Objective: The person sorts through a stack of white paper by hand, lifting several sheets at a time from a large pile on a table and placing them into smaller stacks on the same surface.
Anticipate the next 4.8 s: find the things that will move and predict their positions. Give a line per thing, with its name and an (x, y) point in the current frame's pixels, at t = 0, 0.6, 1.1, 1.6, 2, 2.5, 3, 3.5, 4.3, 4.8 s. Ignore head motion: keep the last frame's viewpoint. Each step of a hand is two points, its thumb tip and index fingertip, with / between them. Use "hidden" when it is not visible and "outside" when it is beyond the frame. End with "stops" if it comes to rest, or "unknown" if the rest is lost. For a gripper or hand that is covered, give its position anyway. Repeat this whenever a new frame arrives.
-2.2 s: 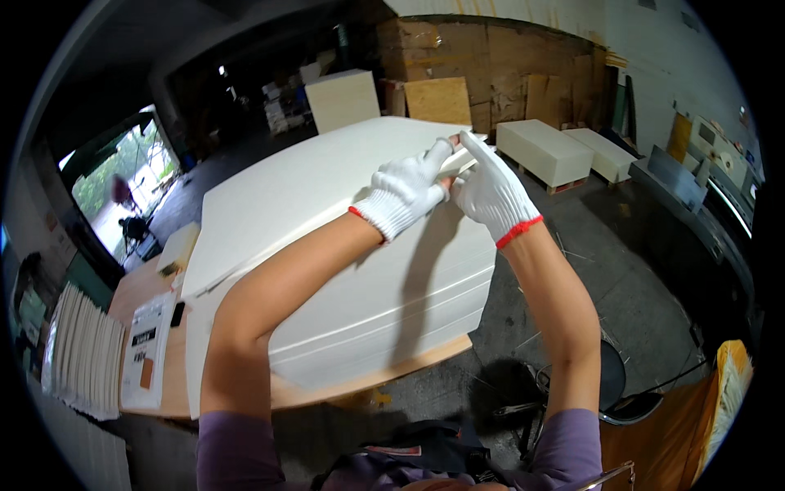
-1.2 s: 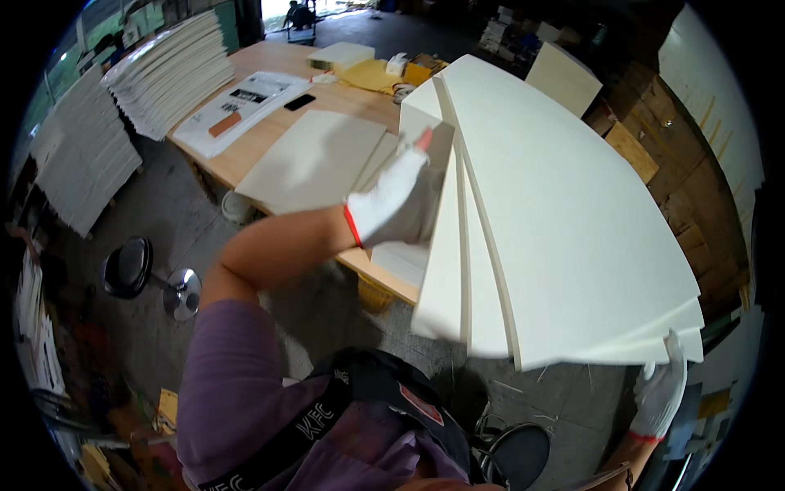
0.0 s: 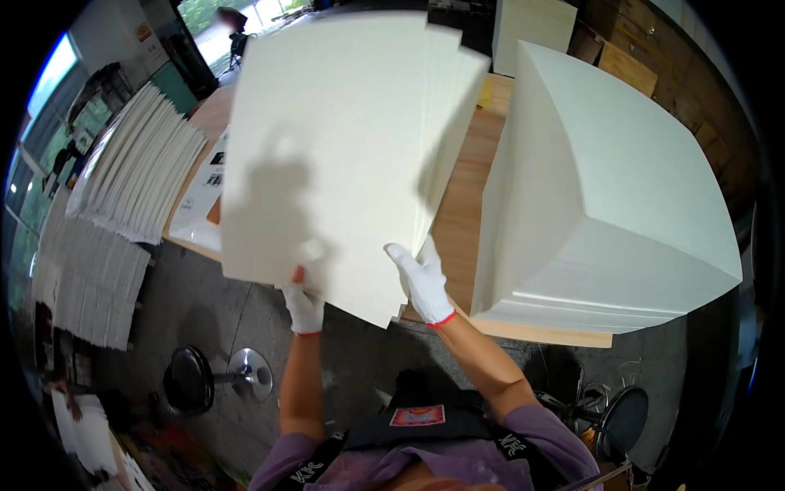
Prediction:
batch of white paper sheets: (343, 166) (359, 215) (431, 257) stops
batch of white paper sheets: (638, 166) (638, 166) (638, 166) (638, 166) (638, 166) (638, 166) (638, 166) (653, 176) (625, 125) (619, 125)
left hand: (295, 269)/(296, 254) (327, 276)/(330, 274) (388, 289)/(360, 240) (721, 227)/(725, 205) (698, 183)/(690, 154) (679, 137)/(662, 110) (633, 96)/(612, 83) (680, 132)/(674, 113) (708, 265)/(712, 228) (713, 233)/(708, 222)
right hand: (391, 248)/(401, 231) (404, 254)/(403, 254) (513, 393)/(502, 396) (755, 277)/(745, 272) (723, 273)/(727, 264) (727, 274)/(730, 274) (724, 282)/(728, 281) (725, 282)/(727, 282) (733, 249)/(718, 262) (738, 236)/(734, 244)

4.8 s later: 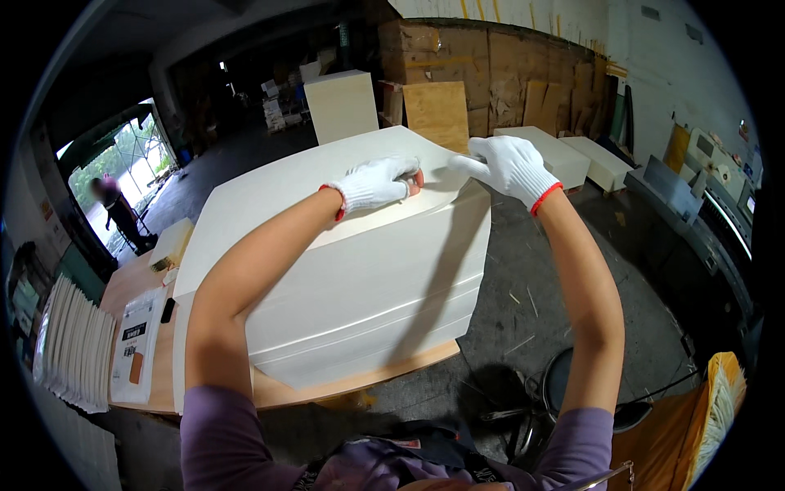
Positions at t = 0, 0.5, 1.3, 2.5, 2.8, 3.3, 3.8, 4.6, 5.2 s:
left hand: (414, 190)/(413, 185) (435, 190)/(435, 164) (432, 195)/(427, 178) (429, 184)/(432, 174) (435, 201)/(432, 182) (425, 193)/(438, 171) (428, 187)/(439, 167) (435, 186)/(440, 162) (436, 191)/(440, 178)
right hand: (453, 159)/(480, 166) (473, 136)/(464, 157) (471, 141)/(468, 164) (469, 142)/(472, 167) (471, 144)/(473, 167) (466, 188)/(488, 198) (467, 145)/(467, 169) (475, 149)/(472, 173) (475, 150)/(474, 175)

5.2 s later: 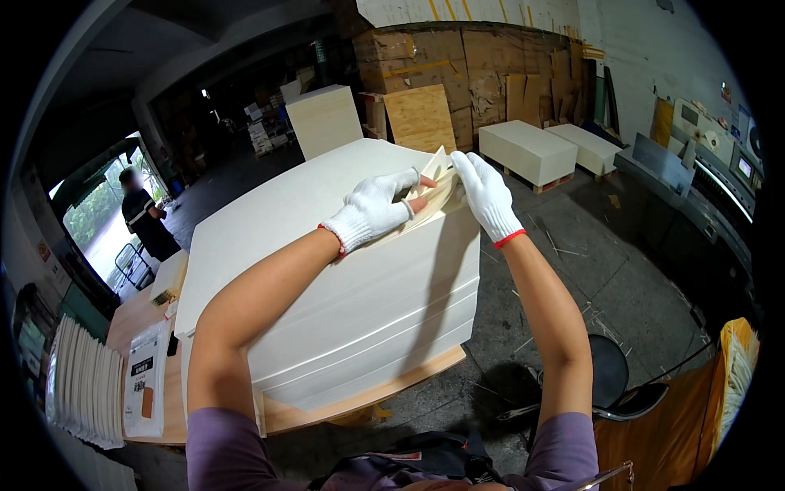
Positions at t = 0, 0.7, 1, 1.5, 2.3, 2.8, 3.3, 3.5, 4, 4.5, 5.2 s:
right hand: (455, 154)/(458, 179) (453, 170)/(470, 185) (452, 184)/(467, 181) (456, 160)/(460, 187) (453, 198)/(476, 205) (447, 160)/(451, 179) (457, 160)/(457, 184) (455, 162)/(457, 184) (457, 162)/(455, 181) (458, 178)/(480, 193) (456, 165)/(457, 187)

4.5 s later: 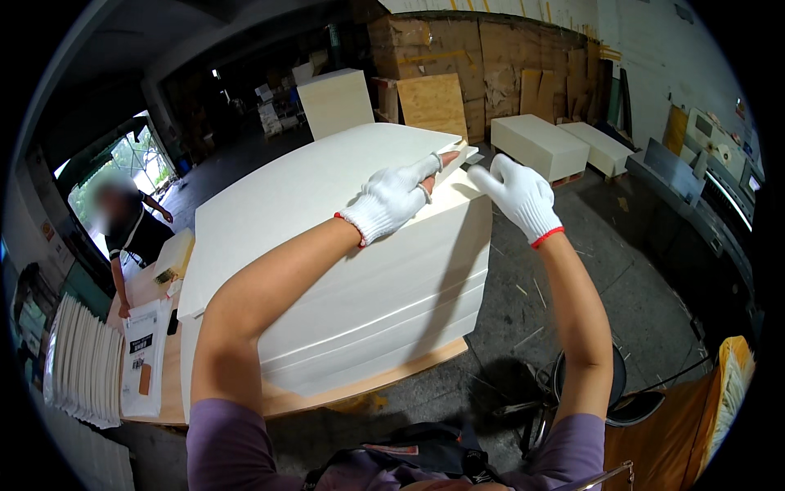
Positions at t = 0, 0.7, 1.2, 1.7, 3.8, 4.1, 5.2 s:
batch of white paper sheets: (304, 184) (319, 179) (319, 179) (313, 179) hidden (336, 157) (243, 224)
left hand: (428, 182)/(444, 173) (440, 201)/(443, 183) (430, 186)/(442, 178) (447, 207)/(447, 188) unknown
right hand: (474, 167)/(495, 183) (472, 154)/(472, 176) (471, 153)/(475, 180) (475, 156)/(477, 180) unknown

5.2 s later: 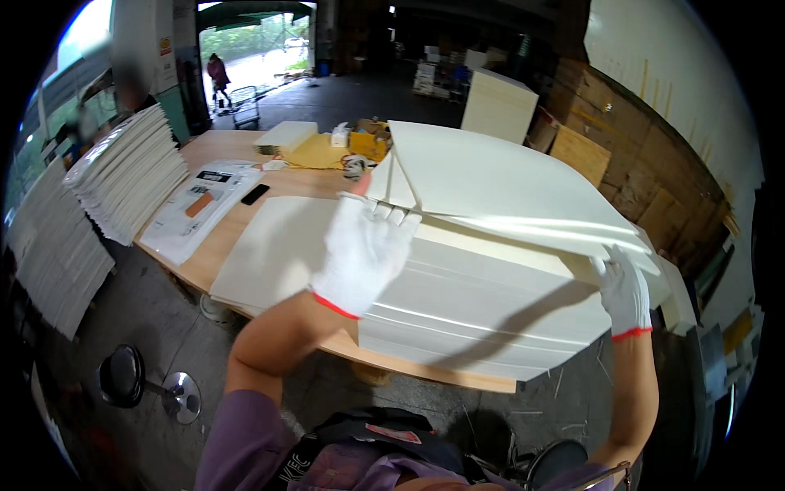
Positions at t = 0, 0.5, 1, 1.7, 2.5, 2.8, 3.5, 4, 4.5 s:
batch of white paper sheets: (503, 190) (517, 204) (521, 200) (244, 213) (225, 237) (227, 258) (354, 253) stops
left hand: (361, 171)/(400, 171) (414, 113)/(410, 137) (444, 133)/(432, 130) (153, 250)/(177, 236) (267, 301)/(272, 306) (270, 293)/(274, 299) (237, 334)/(245, 339) (357, 362)/(365, 349) (589, 244)/(594, 232)
right hand: (619, 247)/(607, 243) (630, 266)/(622, 258) (632, 261)/(622, 256) (345, 215)/(353, 185) (330, 290)/(323, 287) (330, 277)/(330, 283) (343, 351)/(342, 357) (408, 398)/(405, 406) (663, 281)/(652, 284)

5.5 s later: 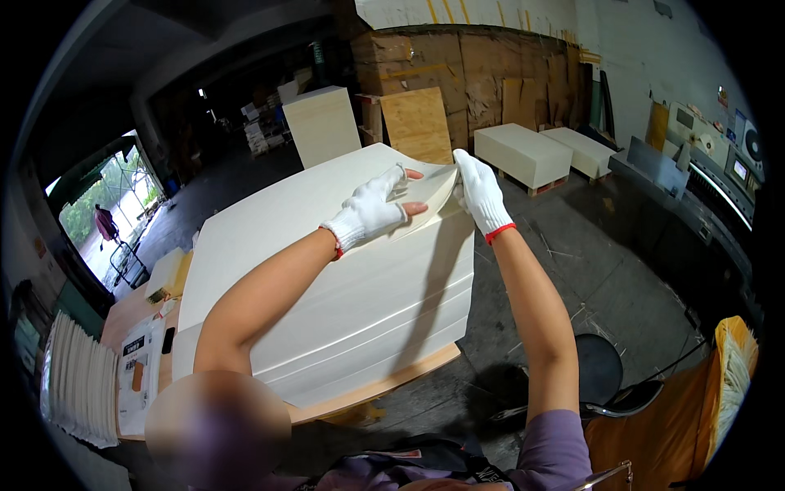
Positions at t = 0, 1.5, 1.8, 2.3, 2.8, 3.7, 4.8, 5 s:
left hand: (416, 207)/(415, 181) (407, 190)/(408, 170) (416, 212)/(409, 194) (409, 201)/(408, 196) (411, 197)/(414, 187) (409, 216)/(425, 191) (423, 213)/(420, 193) (418, 199)/(422, 182)
right hand: (456, 150)/(451, 167) (452, 157)/(453, 177) (453, 157)/(451, 180) (450, 158)/(452, 183) (452, 158)/(455, 181) (469, 177)/(485, 188) (454, 164)/(454, 185) (453, 166)/(456, 185)

